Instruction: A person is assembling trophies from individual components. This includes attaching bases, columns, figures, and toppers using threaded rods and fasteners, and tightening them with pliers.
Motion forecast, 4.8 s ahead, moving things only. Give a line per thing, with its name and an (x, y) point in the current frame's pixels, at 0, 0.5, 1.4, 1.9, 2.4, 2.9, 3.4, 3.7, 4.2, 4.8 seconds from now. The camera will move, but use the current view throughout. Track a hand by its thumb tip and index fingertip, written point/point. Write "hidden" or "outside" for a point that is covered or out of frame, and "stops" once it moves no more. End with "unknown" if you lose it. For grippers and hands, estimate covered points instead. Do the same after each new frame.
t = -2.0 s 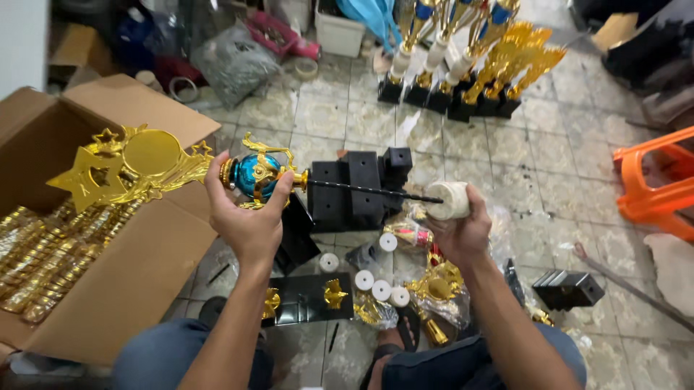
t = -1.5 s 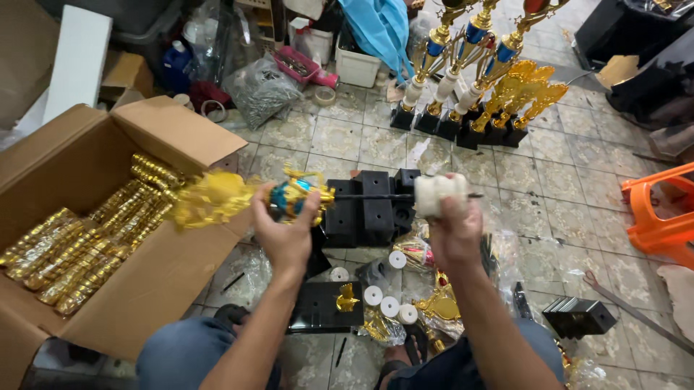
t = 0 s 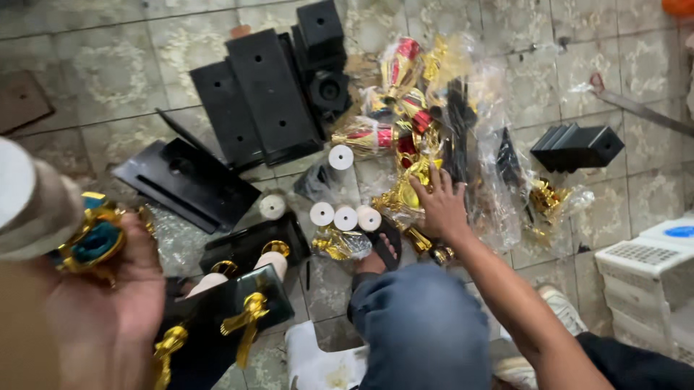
gold star trophy topper with blue ball and rod: (92, 236) (93, 243) (51, 280) outside outside outside outside outside outside (138, 387)
white ribbed spacer: (30, 206) (41, 204) (62, 200) outside outside (22, 293) outside outside outside outside
gold flared column piece: (418, 238) (418, 238) (502, 127) hidden outside outside outside hidden hidden hidden
left hand: (18, 243)/(91, 222) (80, 242)/(100, 223) (14, 275)/(51, 242) outside/(4, 305) outside outside unknown
right hand: (416, 228)/(411, 182) (427, 188)/(422, 157) (497, 159)/(523, 117) unknown

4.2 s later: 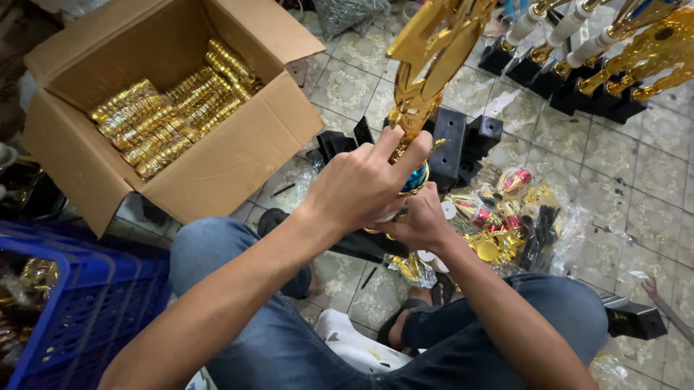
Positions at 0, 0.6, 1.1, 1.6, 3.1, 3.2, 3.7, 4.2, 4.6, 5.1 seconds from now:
gold star trophy topper with blue ball and rod: (410, 173) (398, 197) (388, 96) (336, 106) (301, 162) (323, 160) (311, 149) (327, 140) (326, 151) (330, 149)
white ribbed spacer: (390, 213) (384, 183) (380, 161) (384, 113) hidden hidden hidden (311, 115) (310, 113) (342, 117)
gold flared column piece: hidden hidden (378, 200) (441, 129) hidden hidden hidden hidden (323, 63) (377, 84)
gold eagle figure in plastic wrap: (410, 269) (410, 269) (410, 269) (410, 269) (410, 269) (410, 269) (410, 269) (410, 269) (430, 254) (431, 221)
left hand: (391, 182)/(421, 146) (380, 207)/(412, 180) (388, 135)/(396, 52) (354, 92)/(327, 96) (291, 154)/(297, 151) (309, 157)/(314, 149) (315, 147)/(316, 141) (319, 129)/(329, 135) (310, 133)/(330, 144) (319, 129)/(329, 144)
right hand: (373, 229)/(385, 224) (369, 233)/(379, 206) (376, 202)/(382, 144) (425, 109)/(406, 76) (492, 337)/(494, 343) (515, 342)/(508, 355) (532, 320)/(535, 329) (420, 297)/(410, 264) (446, 246)/(445, 246) (427, 249)/(443, 236)

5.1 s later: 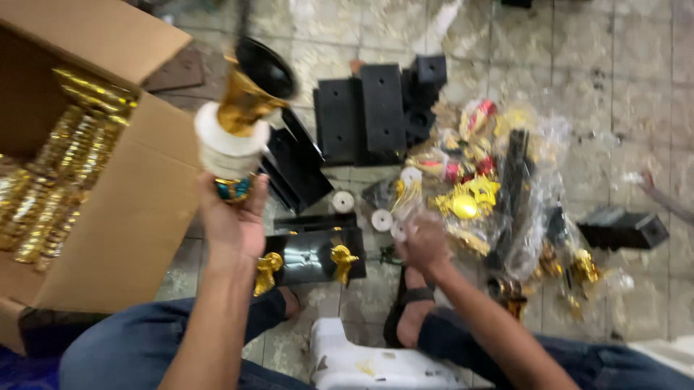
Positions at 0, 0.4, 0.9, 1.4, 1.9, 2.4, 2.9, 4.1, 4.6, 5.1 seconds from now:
gold star trophy topper with blue ball and rod: (232, 184) (249, 183) (268, 175) (290, 185) (296, 179) (292, 178) (296, 178) (291, 164) (249, 170) (207, 191)
white ribbed spacer: (231, 141) (263, 143) (269, 130) (296, 141) (309, 136) (306, 132) (314, 135) (321, 121) (274, 116) (232, 141)
gold flared column piece: (256, 87) (293, 93) (272, 70) (310, 90) (335, 78) (333, 74) (347, 80) (364, 69) (316, 64) (268, 88)
green and black pliers: (390, 256) (403, 250) (420, 243) (521, 250) (465, 121) (408, 105) (423, 112) (434, 30) (439, 235) (412, 266)
left hand: (205, 169)/(231, 177) (241, 174)/(250, 166) (247, 166)/(276, 162) (271, 176)/(295, 170) (278, 165)/(296, 172) (271, 165)/(292, 171) (278, 164)/(294, 171) (281, 158)/(291, 169) (233, 155)/(249, 163) (192, 181)/(209, 175)
right hand: (394, 239)/(407, 221) (388, 272)/(390, 266) (425, 264)/(408, 238) (537, 275)/(530, 272) (469, 179)/(480, 162) (452, 156)/(465, 120) (457, 161)/(467, 116) (477, 85)/(491, 63) (424, 248)/(445, 247) (411, 282)/(428, 273)

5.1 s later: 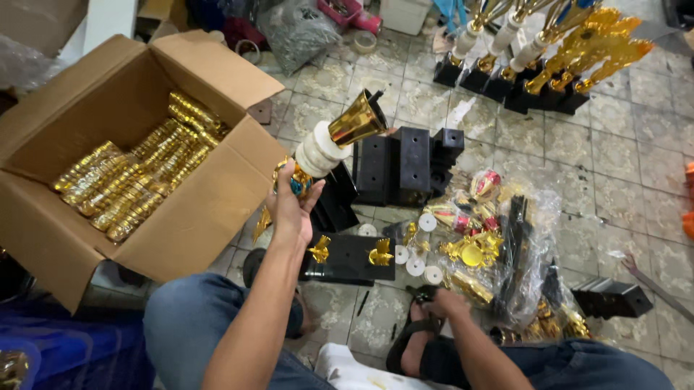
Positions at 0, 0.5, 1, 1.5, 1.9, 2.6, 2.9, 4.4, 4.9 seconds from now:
gold star trophy topper with blue ball and rod: (295, 182) (298, 176) (283, 176) (377, 175) (371, 179) (366, 179) (365, 153) (365, 242) (329, 200)
white ribbed spacer: (322, 149) (340, 154) (332, 200) (361, 224) (356, 227) (352, 221) (353, 199) hidden (343, 239)
gold flared column piece: (357, 118) (378, 141) (362, 204) (350, 240) (352, 250) (347, 243) (350, 223) hidden (356, 261)
black two-tier trophy base with gold eagles: (347, 259) (347, 259) (347, 259) (347, 259) (347, 259) (347, 259) (347, 259) (367, 267) (359, 274)
left hand: (292, 169)/(295, 173) (301, 165)/(286, 176) (323, 191)/(263, 143) (375, 203)/(381, 143) (370, 206)/(379, 156) (364, 206)/(372, 159) (364, 179)/(371, 130) (356, 266)/(372, 228) (344, 228)/(325, 179)
right hand: (423, 313)/(437, 308) (394, 167)/(382, 125) (350, 227)/(355, 191) (351, 246)/(368, 204) (351, 252)/(371, 204) (343, 248)/(366, 197) (344, 225)/(362, 174) (354, 282)/(372, 250) (353, 275)/(356, 245)

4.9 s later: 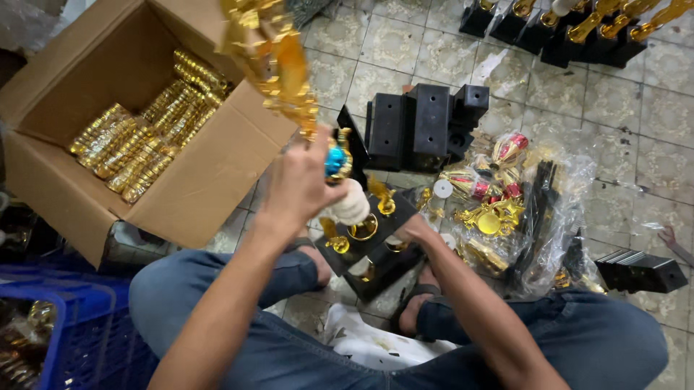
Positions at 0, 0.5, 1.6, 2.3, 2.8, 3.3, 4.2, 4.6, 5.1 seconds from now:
gold star trophy topper with blue ball and rod: (334, 160) (255, 159) (263, 171) (269, 169) (271, 167) stops
white ribbed spacer: (349, 203) (295, 189) (302, 198) (305, 199) (306, 198) (306, 198) (311, 194) stops
gold flared column piece: (362, 225) (322, 207) (327, 214) (331, 217) (332, 216) stops
black two-tier trophy base with gold eagles: (367, 238) (344, 222) (361, 228) (374, 227) (378, 226) (375, 223) (378, 226) (379, 235) (370, 235)
gold eagle figure in plastic wrap: (425, 198) (425, 198) (425, 198) (433, 201) (471, 213) (461, 223) stops
small metal nut: hidden hidden hidden hidden hidden hidden (416, 199) (407, 225) (364, 232)
left hand: (350, 191)/(330, 137) (277, 177)/(248, 151) (285, 187)/(259, 161) (286, 184)/(265, 161) (286, 182)/(266, 160) (286, 181)/(269, 160) (295, 178)/(267, 152) stops
right hand: (364, 239)/(368, 209) (358, 228)/(357, 222) (354, 233)/(362, 222) (428, 218)/(434, 192) (471, 212)/(476, 211) (420, 209)/(422, 196) (422, 205)/(421, 197) (400, 235)/(409, 224) (362, 238)/(364, 234)

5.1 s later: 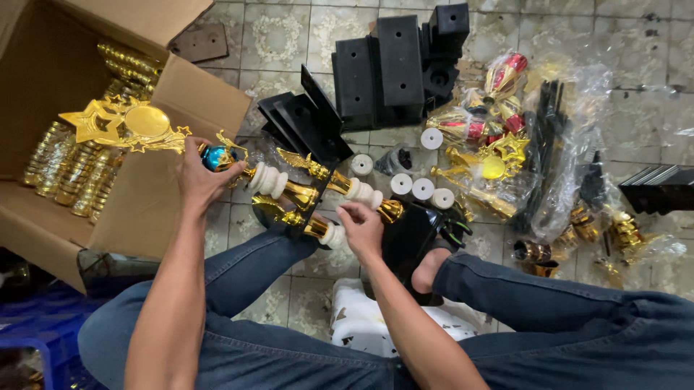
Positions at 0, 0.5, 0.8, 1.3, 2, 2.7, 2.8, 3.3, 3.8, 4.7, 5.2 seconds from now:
green and black pliers: (455, 227) (455, 227) (455, 227) (455, 227) (455, 227) (455, 227) (455, 232) (456, 226) (379, 243) (334, 230) (334, 230)
small metal nut: (340, 208) (326, 203) (324, 205) (325, 204) hidden hidden hidden hidden hidden hidden hidden
right hand: (339, 215)/(342, 209) (328, 206)/(327, 204) (323, 207)/(324, 207) (324, 204)/(324, 205) (324, 202)/(319, 207) (453, 213)/(452, 218) (453, 244)/(467, 214) (461, 234)/(476, 231) (382, 256)/(378, 252) (335, 241)/(332, 249) (336, 242)/(333, 252)

